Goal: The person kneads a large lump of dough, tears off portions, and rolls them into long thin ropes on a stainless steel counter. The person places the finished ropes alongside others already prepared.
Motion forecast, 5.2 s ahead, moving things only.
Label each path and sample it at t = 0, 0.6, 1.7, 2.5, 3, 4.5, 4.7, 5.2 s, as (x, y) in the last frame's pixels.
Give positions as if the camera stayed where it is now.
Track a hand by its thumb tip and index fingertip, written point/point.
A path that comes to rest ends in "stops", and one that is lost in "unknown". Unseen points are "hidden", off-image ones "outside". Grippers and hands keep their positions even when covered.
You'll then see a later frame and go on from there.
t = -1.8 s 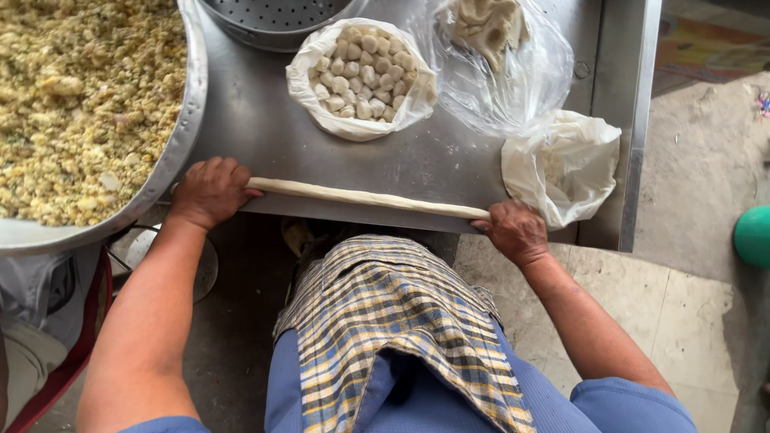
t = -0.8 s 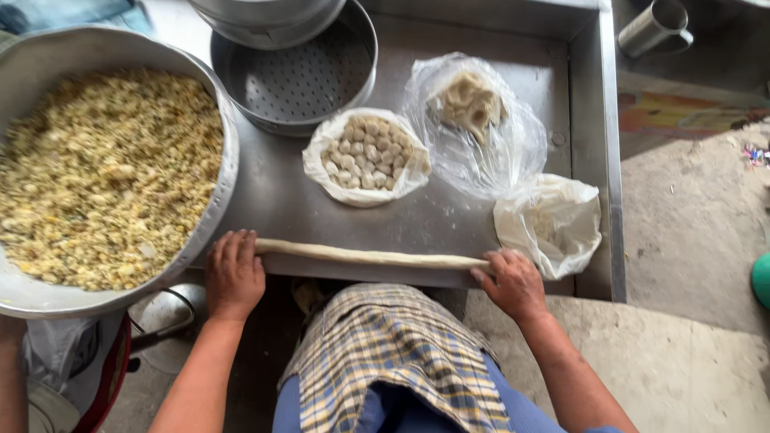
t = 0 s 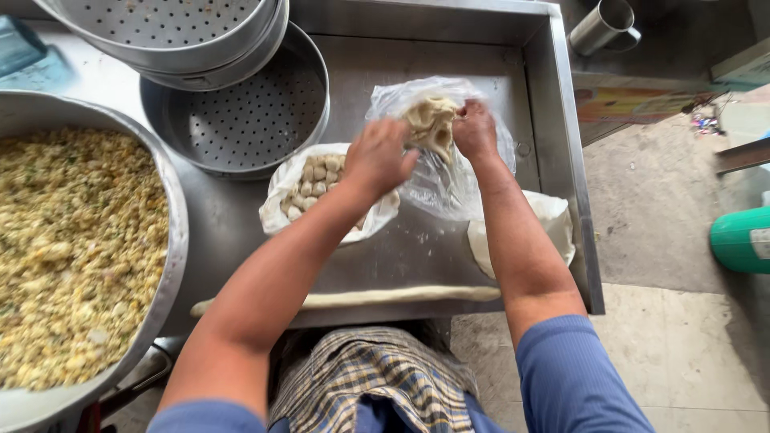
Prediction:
clear plastic bag: (443, 162) (439, 169) (437, 196) (450, 213) (440, 216) (451, 162) (433, 190) (251, 375)
large dough lump: (431, 123) (431, 122) (434, 166) (449, 188) (434, 185) (578, 323) (561, 319) (499, 345)
left hand: (417, 155)/(408, 128) (411, 76)/(413, 79) (425, 147)/(429, 138) (424, 157)/(424, 154) (397, 149)/(398, 147) (394, 154)/(384, 132) (371, 202)/(377, 179) outside/(197, 427)
right hand: (460, 116)/(463, 101) (431, 149)/(437, 102) (433, 189)/(457, 158) (432, 211)/(476, 169) (433, 203)/(440, 172) (600, 327)/(590, 301) (588, 320)/(577, 293) (524, 335)/(506, 304)

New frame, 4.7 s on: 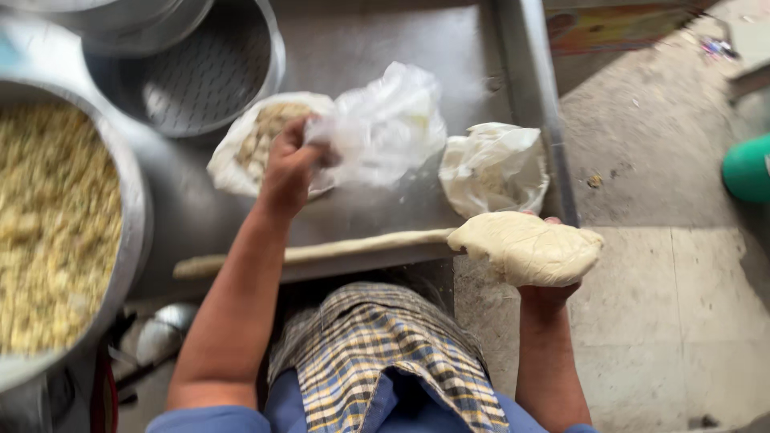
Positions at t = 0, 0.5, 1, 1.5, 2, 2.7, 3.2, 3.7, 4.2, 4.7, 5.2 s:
clear plastic bag: (379, 126) (250, 330) (285, 320) (268, 297) hidden hidden hidden hidden hidden hidden hidden
large dough lump: (527, 248) (470, 276) (411, 334) (437, 355) (467, 362) (475, 329) (354, 338) (331, 385) (306, 425) (298, 400) (294, 396)
left hand: (321, 146)/(325, 123) (202, 392)/(202, 385) (264, 323)/(263, 313) (266, 311)/(260, 301) (379, 246)/(373, 234) (385, 277)/(382, 265) (340, 383)/(363, 330) outside/(336, 376) outside/(306, 406) (314, 407)/(297, 376) (309, 423)/(295, 390)
right hand: (554, 246)/(544, 222) (489, 266)/(474, 240) (436, 332)/(417, 302) (469, 357)/(447, 329) (503, 355)/(483, 333) (513, 318)/(490, 302) (403, 372)/(408, 301) outside/(346, 356) outside/(321, 378) outside/(314, 389) (311, 407)/(319, 369)

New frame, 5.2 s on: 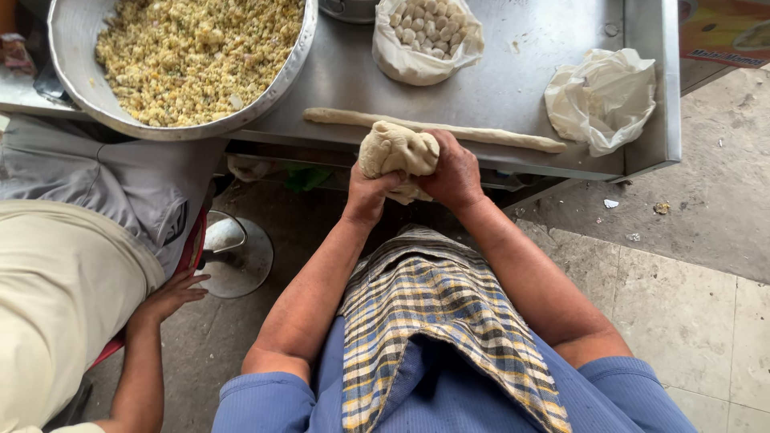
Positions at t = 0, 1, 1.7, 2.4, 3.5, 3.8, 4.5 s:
large dough lump: (398, 154) (377, 175) (373, 201) (364, 220) (410, 168) (427, 139) (426, 106)
left hand: (403, 178)/(398, 154) (369, 204)/(378, 172) (331, 167)/(389, 185) (356, 211)/(381, 213) (402, 177)/(408, 163) (419, 147)/(427, 136) (415, 72)/(427, 64)
right hand: (406, 172)/(424, 133) (399, 151)/(412, 131) (405, 182)/(386, 153) (384, 232)/(359, 165) (419, 141)/(415, 129) (450, 92)/(446, 80) (538, 9)/(526, 10)

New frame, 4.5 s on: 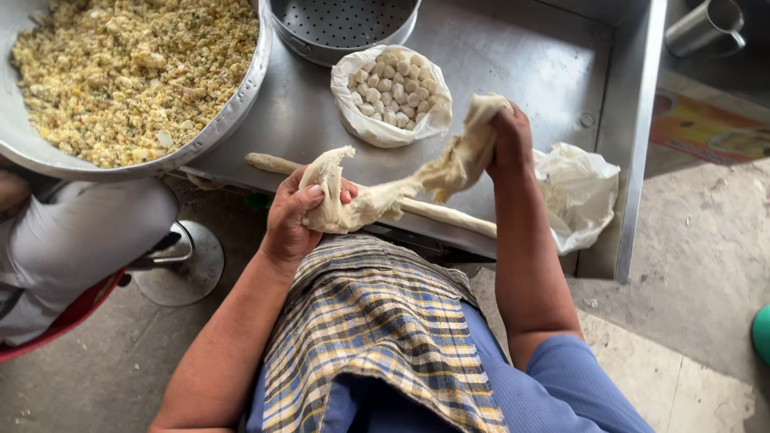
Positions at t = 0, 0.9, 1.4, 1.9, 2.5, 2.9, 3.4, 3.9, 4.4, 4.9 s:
large dough lump: (343, 204) (271, 181) (198, 209) (244, 217) (254, 224) (277, 200) (323, 150) (311, 157) (339, 140) (354, 139)
smaller ragged dough piece: hidden hidden (495, 145) (392, 147) (437, 159) (458, 155) (460, 148) stops
left hand: (314, 189)/(335, 174) (206, 152)/(242, 142) (132, 201)/(168, 195) (172, 201)/(225, 201) (186, 202)/(239, 204) (192, 169)/(263, 173) (294, 141)/(325, 119) (289, 121)/(311, 115) (306, 126)/(287, 63) (283, 96)/(339, 71)
right hand: (492, 107)/(482, 103) (579, 106)/(557, 96) (522, 125)/(526, 110) (389, 170)/(392, 136) (458, 178)/(461, 147) (475, 177)/(492, 133) (325, 201)/(333, 137) (331, 222)/(326, 167) (359, 140)/(319, 49) (315, 157)/(330, 114)

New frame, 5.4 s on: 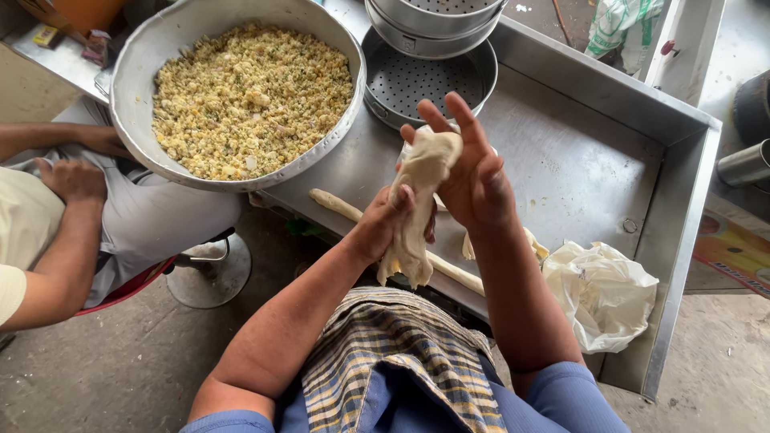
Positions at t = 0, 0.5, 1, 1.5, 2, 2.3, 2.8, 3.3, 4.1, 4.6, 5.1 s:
large dough lump: (419, 198) (431, 219) (437, 206) (422, 203) (415, 196) (432, 217) (429, 205) (429, 203) (437, 208) (438, 198) (399, 188)
left hand: (407, 193)/(434, 196) (442, 220)/(446, 220) (447, 234)/(437, 236) (421, 214)/(439, 221) (426, 218)/(430, 210) (445, 240)/(430, 241) (434, 224)/(430, 234) (437, 214)/(440, 217) (445, 216)/(438, 228) (457, 217)/(458, 214) (418, 211)/(418, 221)
right hand: (492, 164)/(449, 100) (442, 160)/(437, 151) (433, 180)/(431, 174) (430, 190)/(410, 149) (429, 172)/(415, 143) (446, 164)/(428, 175) (443, 154)/(426, 165) (441, 169)/(427, 161) (474, 128)/(450, 153) (473, 129)/(451, 153) (422, 124)/(407, 150)

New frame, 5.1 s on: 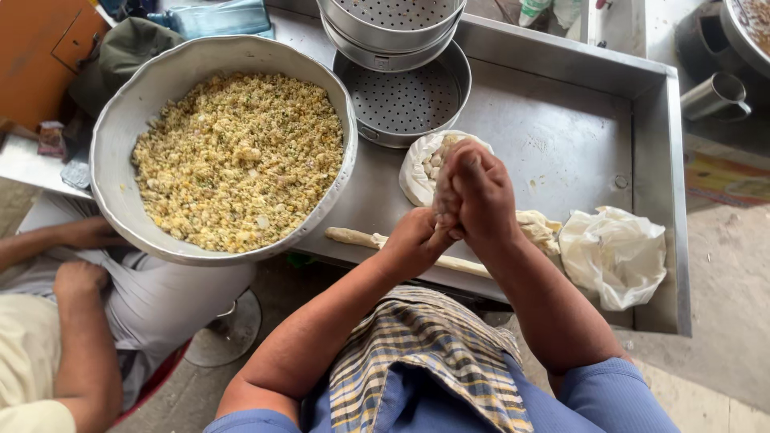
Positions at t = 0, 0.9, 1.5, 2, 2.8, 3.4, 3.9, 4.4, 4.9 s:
large dough lump: (443, 210) (471, 195) (434, 176) (435, 202) (430, 196) (429, 206) (423, 203) (413, 183) (401, 200)
left hand: (461, 226)/(458, 235) (472, 232)/(461, 235) (427, 140)/(457, 183) (429, 226)/(428, 260) (427, 250)/(441, 247) (411, 241)/(420, 262) (413, 234)/(414, 254) (405, 218)/(416, 245) (416, 231)/(417, 241)
right hand: (468, 149)/(450, 175) (528, 107)/(492, 110) (367, 344)/(370, 304) (467, 186)/(416, 162) (421, 193)/(423, 177) (414, 186)/(416, 173) (408, 186)/(415, 165) (399, 189)/(404, 123) (406, 191)/(444, 114)

